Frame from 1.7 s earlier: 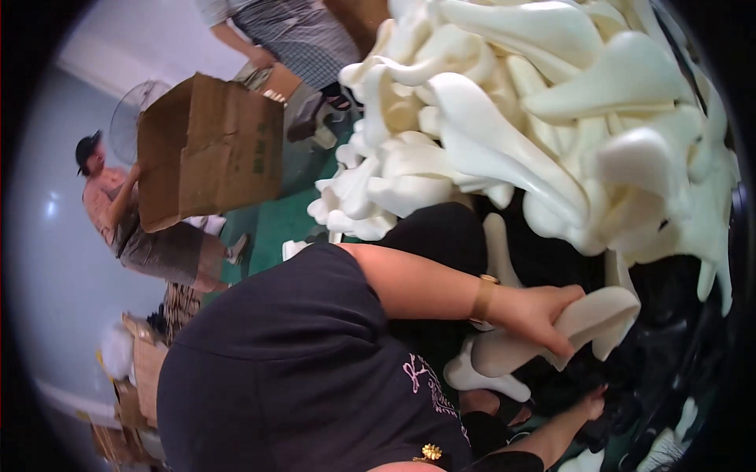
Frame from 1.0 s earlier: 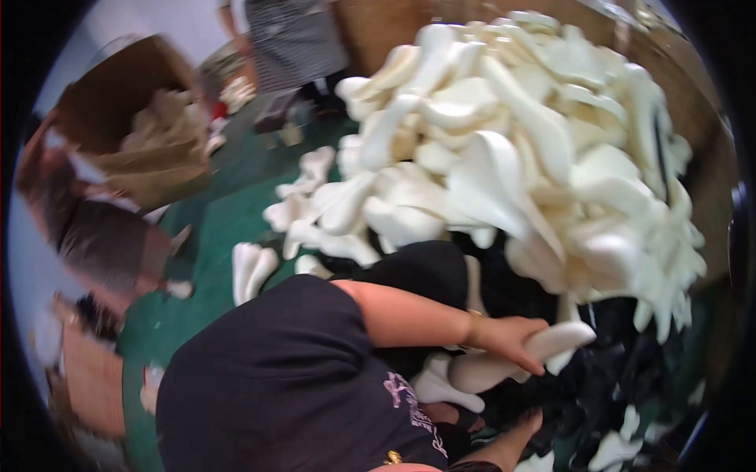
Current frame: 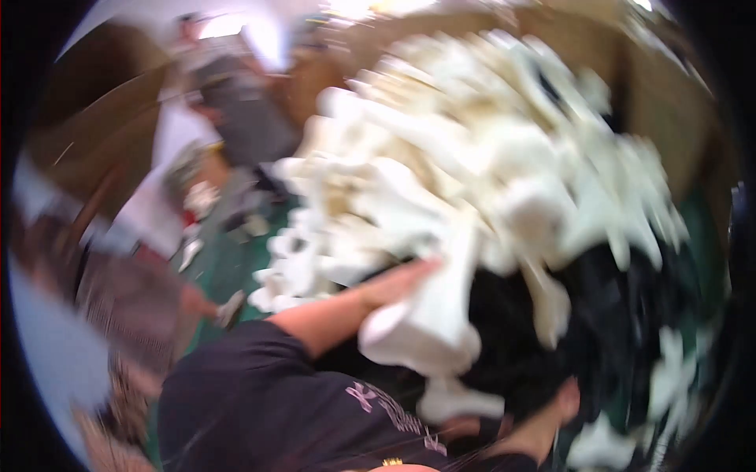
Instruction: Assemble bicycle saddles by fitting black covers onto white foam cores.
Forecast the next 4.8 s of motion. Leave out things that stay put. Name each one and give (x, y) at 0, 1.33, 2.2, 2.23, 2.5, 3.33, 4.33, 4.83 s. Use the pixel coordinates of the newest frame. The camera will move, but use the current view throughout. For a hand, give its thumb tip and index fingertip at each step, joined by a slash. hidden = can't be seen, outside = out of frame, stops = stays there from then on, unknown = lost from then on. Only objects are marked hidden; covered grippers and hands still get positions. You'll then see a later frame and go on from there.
white foam saddle core: (431, 301) (434, 314) (437, 358) (437, 358) (425, 367) (414, 374) (463, 375) outside
black plastic saddle shell: hidden (662, 370) (465, 376) (465, 375) (462, 373) (460, 372) (468, 380) outside
left hand: (415, 260)/(432, 268) (434, 267)/(455, 283) (468, 290)/(501, 312) (468, 290)/(500, 312) (470, 291)/(495, 319) (479, 338)/(493, 339) (483, 347)/(497, 350) (490, 279)/(515, 282)
right hand: (564, 378)/(568, 374) (638, 394)/(653, 393) (497, 412)/(506, 403) (498, 410)/(506, 401) (495, 405)/(502, 396) (495, 396)/(503, 390) (490, 412)/(503, 400) unknown

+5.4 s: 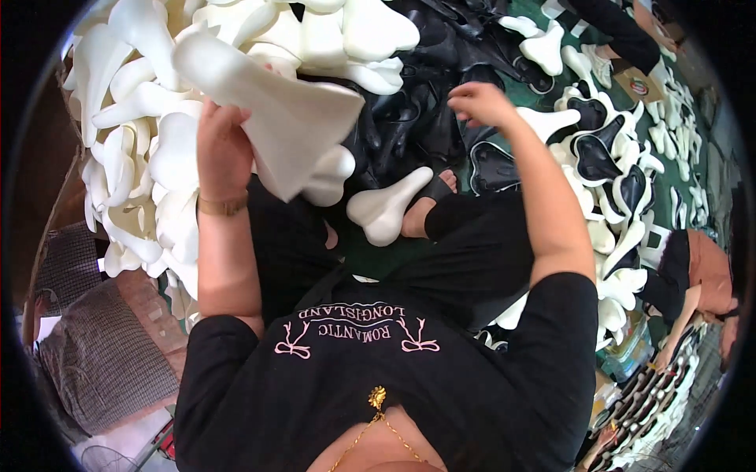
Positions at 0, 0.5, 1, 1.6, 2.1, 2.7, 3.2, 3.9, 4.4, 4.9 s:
white foam saddle core: (278, 112) (283, 140) (309, 123) (325, 161) (320, 148) (340, 140) (473, 151) hidden hidden hidden
black plastic saddle shell: hidden hidden (456, 98) (337, 113) (330, 122) (346, 129) (489, 120) hidden hidden hidden
white foam saddle core: hidden hidden hidden hidden hidden hidden hidden (250, 83) (186, 81) (264, 128)
black plastic saddle shell: hidden hidden hidden hidden hidden hidden hidden (321, 102) (328, 102) (438, 50)
left hand: (241, 104)/(245, 64) (242, 131)/(255, 104) (244, 94)/(283, 83) (262, 104)/(303, 82) (283, 103)/(305, 94) (305, 110)/(313, 95) (326, 116)/(332, 102) (248, 141)/(247, 140) (164, 111)/(163, 97) (196, 109)/(220, 91)
right hand: (451, 103)/(450, 98) (403, 130)/(394, 121) (473, 95)/(467, 90) (357, 193)/(345, 153) (322, 197)/(316, 158) (426, 138)/(440, 108) (534, 164)/(526, 155) (356, 103)/(352, 110) (324, 120)/(324, 131) (438, 71)/(440, 74)

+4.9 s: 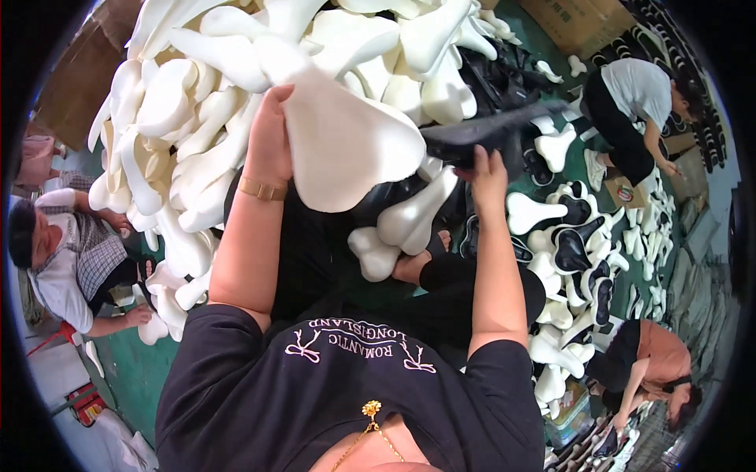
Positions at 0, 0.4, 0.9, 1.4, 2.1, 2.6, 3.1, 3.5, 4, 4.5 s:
white foam saddle core: (340, 139) (336, 134) (361, 155) (367, 214) (362, 224) (378, 207) (400, 191) (607, 291) (594, 314) (594, 314)
black plastic saddle shell: (487, 132) (461, 159) (470, 183) (401, 196) (397, 187) (392, 194) (403, 186) (620, 288) (597, 311) (597, 311)
white foam saddle core: hidden hidden (424, 151) (424, 151) (424, 151) (424, 151) (424, 151) (424, 151) (424, 151) (441, 150)
black plastic saddle shell: hidden hidden hidden hidden hidden hidden hidden (372, 184) (388, 187) (558, 164)
left hand: (288, 89)/(317, 86) (299, 104)/(320, 105) (332, 111)/(355, 122) (366, 127)/(401, 142) (407, 161)/(407, 147) (389, 167)/(392, 154) (385, 150)/(393, 152) (363, 159)/(359, 140) (348, 182)/(357, 179) (437, 182)/(422, 151)
right hand: (481, 149)/(479, 151) (454, 176)/(444, 177) (492, 194)/(493, 185) (449, 198)/(451, 181) (443, 182)/(442, 169) (435, 178)/(436, 167) (448, 211)/(455, 186) (613, 304)/(609, 295) (441, 178)/(454, 147) (573, 191)/(569, 183)

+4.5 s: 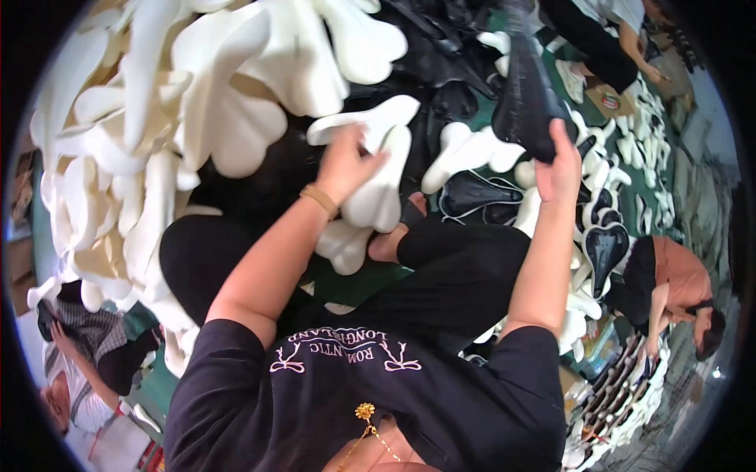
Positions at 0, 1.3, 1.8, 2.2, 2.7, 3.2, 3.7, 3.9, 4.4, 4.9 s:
white foam saddle core: (369, 122) (286, 219) (273, 246) (274, 253) (296, 213) (319, 198) (492, 170) (613, 161) hidden hidden
black plastic saddle shell: (528, 94) (366, 154) (318, 174) (316, 173) (312, 177) (331, 167) (504, 142) (628, 181) hidden hidden
white foam saddle core: (458, 153) (458, 153) (458, 153) (458, 153) (458, 153) (458, 153) (458, 153) (458, 153) (471, 144) (428, 97)
left hand: (384, 153)/(356, 123) (271, 158)/(294, 140) (236, 148)/(277, 126) (241, 150)/(284, 129) (292, 166)/(304, 156) (291, 158)/(296, 140) (328, 155)/(338, 145) (357, 173)/(360, 163) (387, 213)/(394, 197) (377, 116)/(385, 94)
right hand: (555, 127)/(548, 116) (398, 197)/(389, 162) (352, 246)/(343, 210) (338, 242)/(326, 211) (299, 255)/(300, 218) (358, 207)/(354, 185) (550, 180)/(536, 175) (611, 186)/(601, 178) (448, 156)/(445, 162) (437, 130)/(433, 127)

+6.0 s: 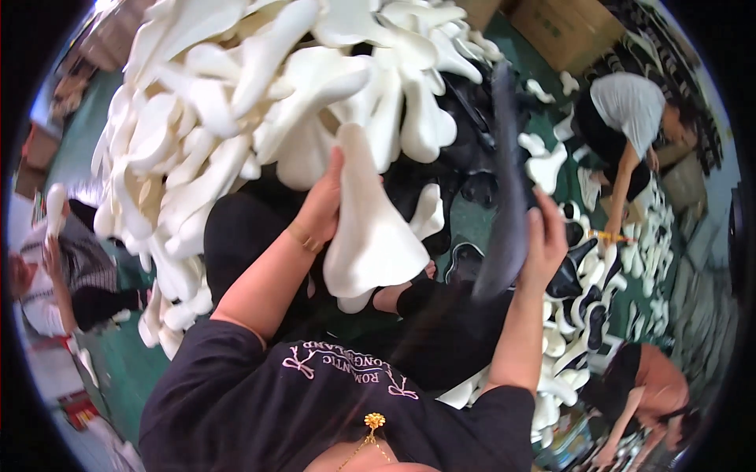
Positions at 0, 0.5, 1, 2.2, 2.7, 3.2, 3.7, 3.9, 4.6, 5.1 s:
white foam saddle core: (369, 230) (327, 264) (337, 257) (427, 243) hidden hidden hidden hidden hidden hidden
black plastic saddle shell: (506, 195) (376, 236) (377, 228) (434, 234) hidden hidden hidden hidden hidden hidden
white foam saddle core: (307, 92) (307, 92) (307, 92) (307, 92) (316, 84) (291, 91) (320, 216) (334, 249) (352, 226) (330, 249)
black plastic saddle shell: hidden hidden hidden hidden hidden hidden hidden (387, 215) (445, 193) (363, 240)
left hand: (336, 148)/(376, 167) (330, 155)/(374, 171) (382, 204)/(385, 189) (344, 173)/(330, 149) (282, 135)/(270, 122) (195, 100)/(220, 89) (293, 123)/(331, 150) (335, 184)/(352, 201) (321, 154)/(349, 166) (319, 153)/(355, 167)
right hand: (529, 212)/(538, 191) (423, 241)/(423, 225) (422, 220)/(420, 207) (483, 238)/(468, 239) (550, 200)/(543, 198) (398, 245)/(397, 250) (408, 211)/(403, 212) (417, 209)/(412, 208) (465, 221)/(476, 199) (418, 239)/(416, 225)

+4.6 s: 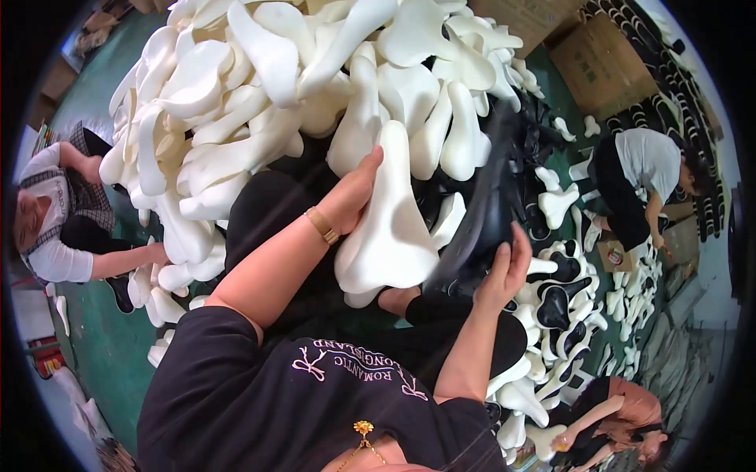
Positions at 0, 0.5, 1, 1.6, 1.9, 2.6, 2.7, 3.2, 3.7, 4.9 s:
white foam saddle core: (387, 224) (363, 243) (363, 249) (362, 250) (373, 235) (369, 245) (369, 242) (391, 238) (401, 227) (577, 259)
black plastic saddle shell: (487, 212) (403, 241) (409, 233) (404, 237) (420, 244) (404, 230) (402, 228) (397, 229) (399, 222) (582, 257)
left hand: (377, 148)/(396, 165) (375, 147)/(406, 169) (382, 153)/(412, 175) (378, 154)/(408, 173) (373, 147)/(402, 168) (412, 188)/(410, 185) (415, 202)/(409, 183) (400, 206)/(397, 191) (390, 203)/(393, 187) (412, 190)/(413, 183)
right hand: (500, 242)/(513, 225) (456, 250)/(457, 237) (463, 247)/(464, 234) (460, 252)/(461, 238) (465, 254)/(466, 242) (460, 234)/(460, 223) (458, 233)/(459, 222) (451, 229)/(452, 219) (442, 231)/(459, 217) (597, 272)/(579, 274)

